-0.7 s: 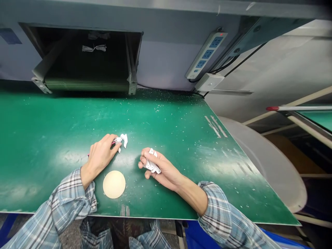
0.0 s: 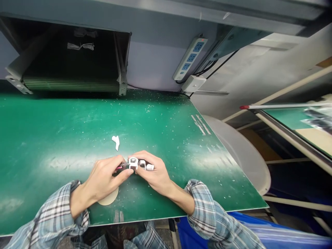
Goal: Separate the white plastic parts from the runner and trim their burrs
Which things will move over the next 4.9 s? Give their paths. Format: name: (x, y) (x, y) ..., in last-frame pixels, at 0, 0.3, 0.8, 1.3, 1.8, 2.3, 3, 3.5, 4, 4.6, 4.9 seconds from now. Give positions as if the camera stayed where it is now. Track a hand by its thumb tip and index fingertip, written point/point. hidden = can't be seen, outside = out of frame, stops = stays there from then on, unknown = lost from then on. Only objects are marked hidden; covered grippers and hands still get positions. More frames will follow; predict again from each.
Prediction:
pink-handled craft knife: (121, 167) (122, 168) (123, 169) (115, 164) (105, 162) (103, 163) (103, 163) (122, 157) (126, 163) (123, 157) (119, 158)
white plastic part: (133, 163) (134, 165) (134, 166) (129, 161) (132, 160) (132, 160) (131, 160) (135, 156) (137, 155) (134, 156) (134, 157)
left hand: (128, 168)/(121, 170) (130, 169)/(119, 174) (129, 170)/(119, 178) (121, 161)/(123, 160) (125, 162)/(115, 163) (125, 162)/(113, 167) (125, 162)/(114, 166) (121, 160)/(125, 158) (125, 166)/(131, 161) (122, 161)/(123, 155) (122, 159)/(121, 157)
right hand: (132, 164)/(130, 161) (133, 165)/(131, 160) (134, 166)/(131, 161) (129, 168)/(125, 156) (130, 164)/(131, 161) (130, 164)/(132, 161) (130, 164)/(132, 161) (137, 152)/(130, 156) (139, 151)/(130, 152) (137, 152)/(129, 157) (137, 154)/(128, 156)

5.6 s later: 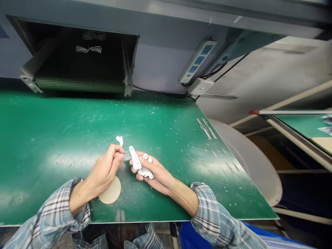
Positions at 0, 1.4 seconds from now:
pink-handled craft knife: (120, 154) (123, 168)
left hand: (120, 154)/(124, 152) (134, 173)/(122, 174)
right hand: (139, 157)/(130, 155) (138, 163)/(132, 162)

